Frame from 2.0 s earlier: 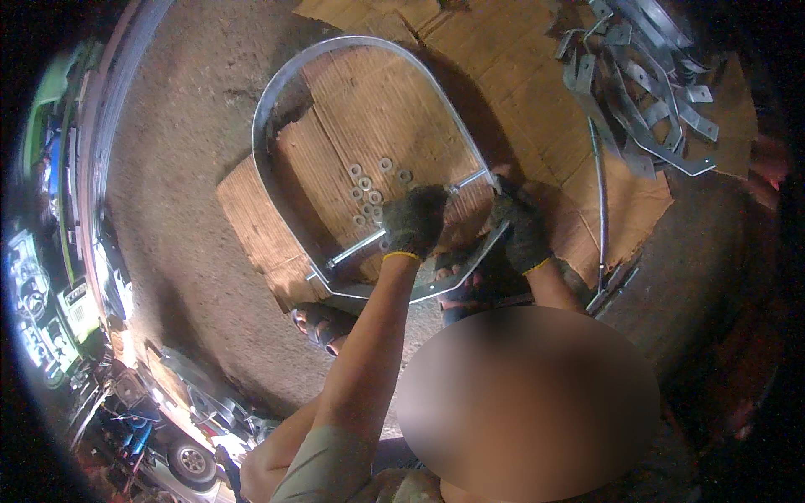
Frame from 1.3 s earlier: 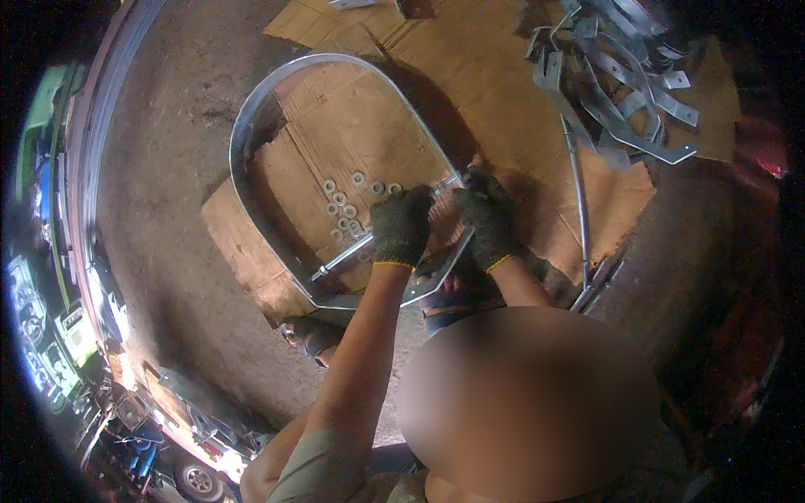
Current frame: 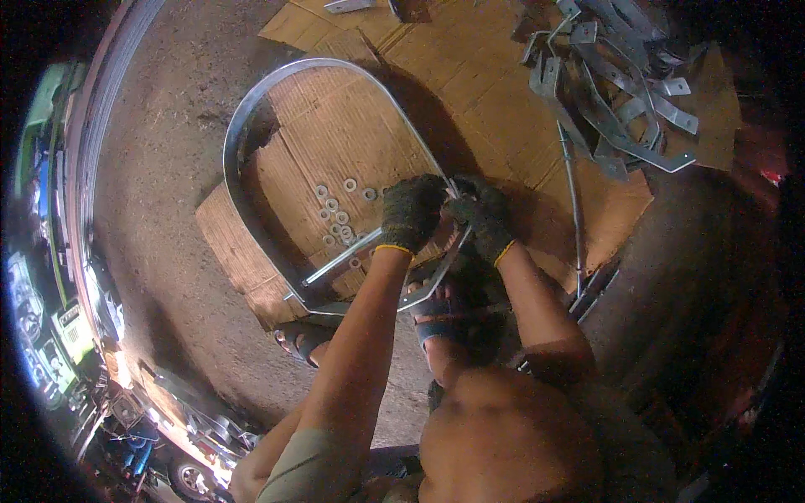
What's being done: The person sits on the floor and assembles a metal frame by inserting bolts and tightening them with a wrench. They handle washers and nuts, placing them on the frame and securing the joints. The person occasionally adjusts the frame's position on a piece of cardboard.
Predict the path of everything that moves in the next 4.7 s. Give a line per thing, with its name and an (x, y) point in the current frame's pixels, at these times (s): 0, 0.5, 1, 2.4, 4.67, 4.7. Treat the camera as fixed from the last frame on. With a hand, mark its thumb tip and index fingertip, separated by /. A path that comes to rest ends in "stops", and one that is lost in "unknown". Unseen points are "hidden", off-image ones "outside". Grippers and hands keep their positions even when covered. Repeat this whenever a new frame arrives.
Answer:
angled metal bracket: (402, 306) (402, 306) (417, 298) (426, 287) (404, 298) (406, 297)
left hand: (440, 193)/(441, 187) (442, 192)/(441, 187) (449, 194)/(448, 188) (456, 201)/(450, 192) (301, 287)/(302, 279) (298, 286)/(305, 278)
right hand: (450, 204)/(452, 185) (459, 225)/(454, 216) (478, 215)/(471, 210) (474, 195)/(467, 182) (469, 190)/(471, 200) (466, 193)/(470, 201)

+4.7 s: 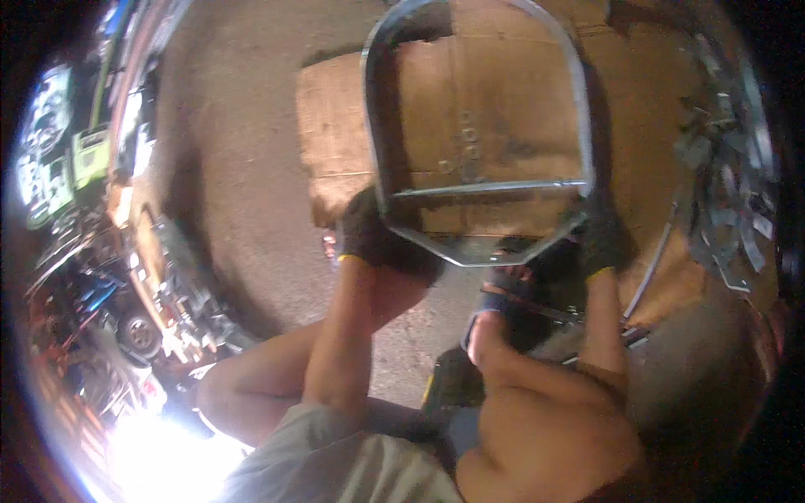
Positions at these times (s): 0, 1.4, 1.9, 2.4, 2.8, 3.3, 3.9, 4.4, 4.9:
U-shaped metal frame: (478, 126) (481, 124) (481, 124) (481, 124) (481, 124) (481, 124) (486, 120) (483, 119) (495, 121)
left hand: (376, 194)/(384, 191) (344, 159)/(355, 153) (345, 164)/(356, 163) (368, 188)/(368, 178) (387, 199)/(386, 186) (395, 188)/(401, 184) (396, 186)/(399, 197) (368, 182)/(392, 197) (388, 195)/(394, 196)
right hand: (586, 199)/(582, 207) (624, 293)/(633, 286) (625, 293)/(633, 284) (626, 230)/(631, 220) (579, 192)/(585, 178) (607, 168)/(600, 172) (604, 172)/(596, 176) (606, 172)/(591, 174) (613, 178)/(596, 179)

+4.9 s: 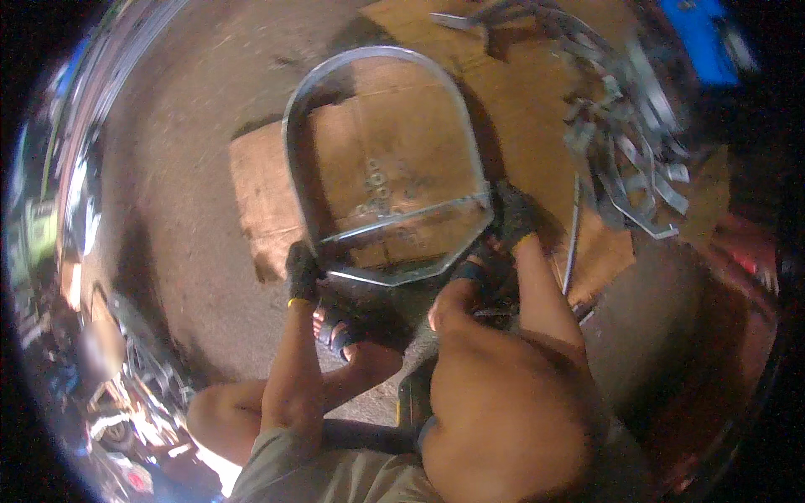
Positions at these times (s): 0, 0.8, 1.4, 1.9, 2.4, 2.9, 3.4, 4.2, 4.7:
left hand: (308, 248)/(314, 248) (295, 241)/(296, 244) (279, 246)/(277, 245) (380, 241)/(371, 233) (301, 251)/(287, 245) (294, 250)/(293, 255) (293, 244)/(290, 240) (301, 243)/(301, 241) (305, 247)/(303, 243)
right hand: (504, 180)/(490, 186) (479, 190)/(478, 195) (482, 178)/(482, 177) (424, 241)/(425, 238) (448, 241)/(444, 227) (503, 188)/(504, 185) (498, 183)/(497, 180) (492, 181)/(488, 196) (485, 188)/(484, 205)

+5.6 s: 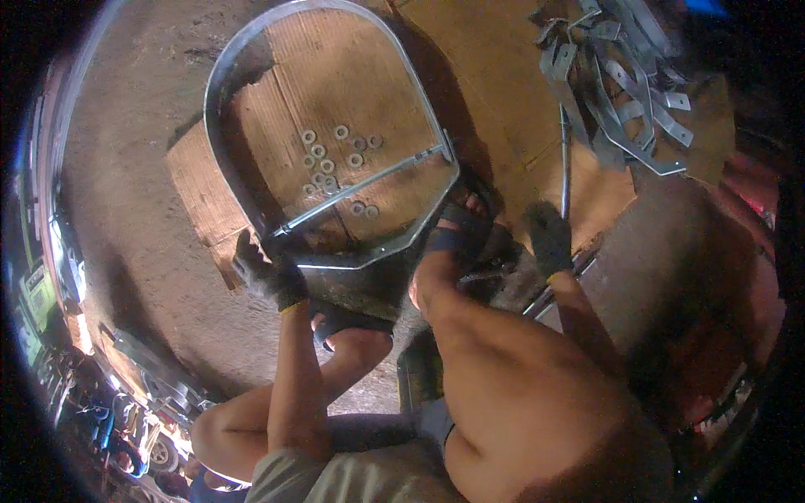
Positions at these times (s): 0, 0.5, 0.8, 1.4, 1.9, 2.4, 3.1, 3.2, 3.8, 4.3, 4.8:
left hand: (270, 242)/(250, 233) (355, 250)/(349, 237) (356, 251)/(345, 238) (281, 279)/(272, 265) (290, 312)/(284, 299) (344, 281)/(336, 261) (444, 149)/(451, 141) (383, 161)/(387, 154) (286, 235)/(290, 236) (267, 234)/(260, 234) (248, 231)/(247, 229)
right hand: (527, 216)/(529, 212) (416, 260)/(420, 255) (415, 259)/(420, 254) (561, 265)/(564, 259) (478, 298)/(478, 283) (528, 260)/(527, 241) (514, 169)/(504, 138) (514, 168)/(508, 142) (512, 138)/(514, 135) (492, 130)/(501, 124) (473, 170)/(492, 146)

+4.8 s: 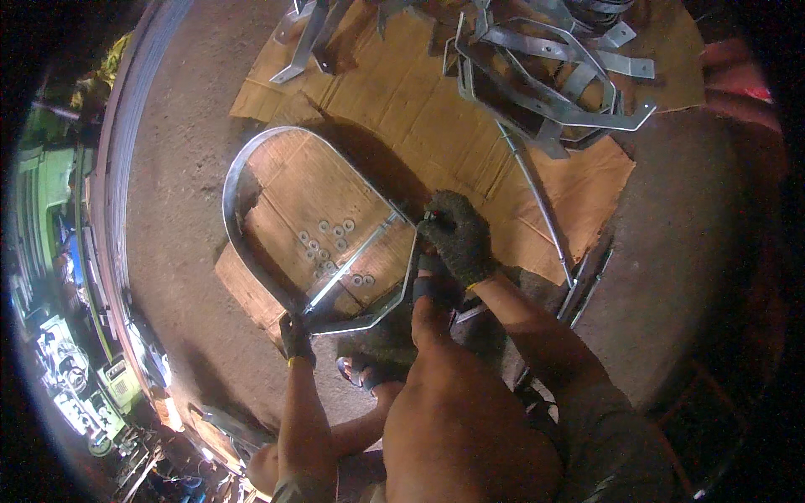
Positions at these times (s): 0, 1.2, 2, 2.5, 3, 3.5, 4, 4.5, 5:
small hex nut: (429, 215) (427, 210) (423, 187) (446, 185) (424, 194) (422, 193) (423, 192) (421, 196) hidden
left hand: (294, 312)/(295, 310) (303, 311)/(307, 313) (304, 310)/(308, 312) (304, 309)/(309, 310) (305, 310)/(310, 312) (304, 309)/(310, 312) (327, 291)/(306, 286) (389, 238)/(386, 227) (387, 237)/(389, 230)
right hand: (427, 224)/(437, 196) (437, 211)/(427, 203) (427, 199)/(423, 181) (438, 191)/(437, 181) (429, 197)/(421, 186) stops

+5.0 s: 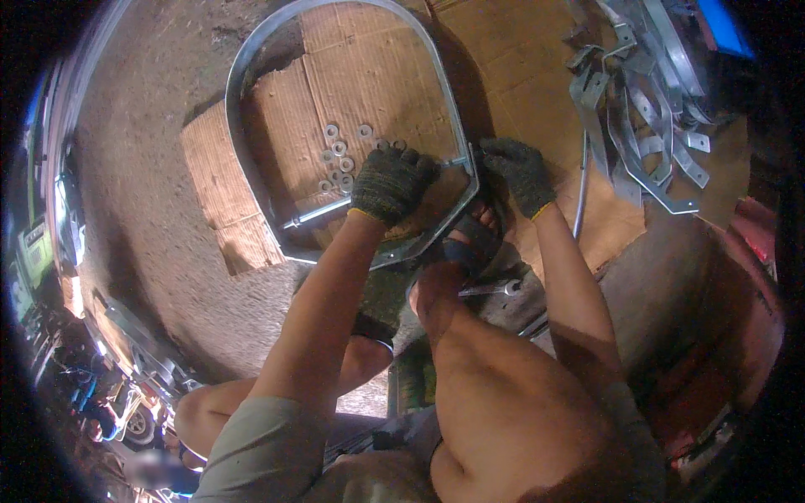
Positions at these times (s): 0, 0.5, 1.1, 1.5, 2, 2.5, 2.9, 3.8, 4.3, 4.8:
right hand: (486, 160)/(482, 146) (487, 155)/(482, 144) (494, 142)/(492, 167) (509, 142)/(502, 163) (512, 143)/(504, 161) (492, 164)/(489, 167) (501, 158)/(494, 165) (508, 157)/(498, 171) (501, 155)/(493, 168) (514, 153)/(492, 161)

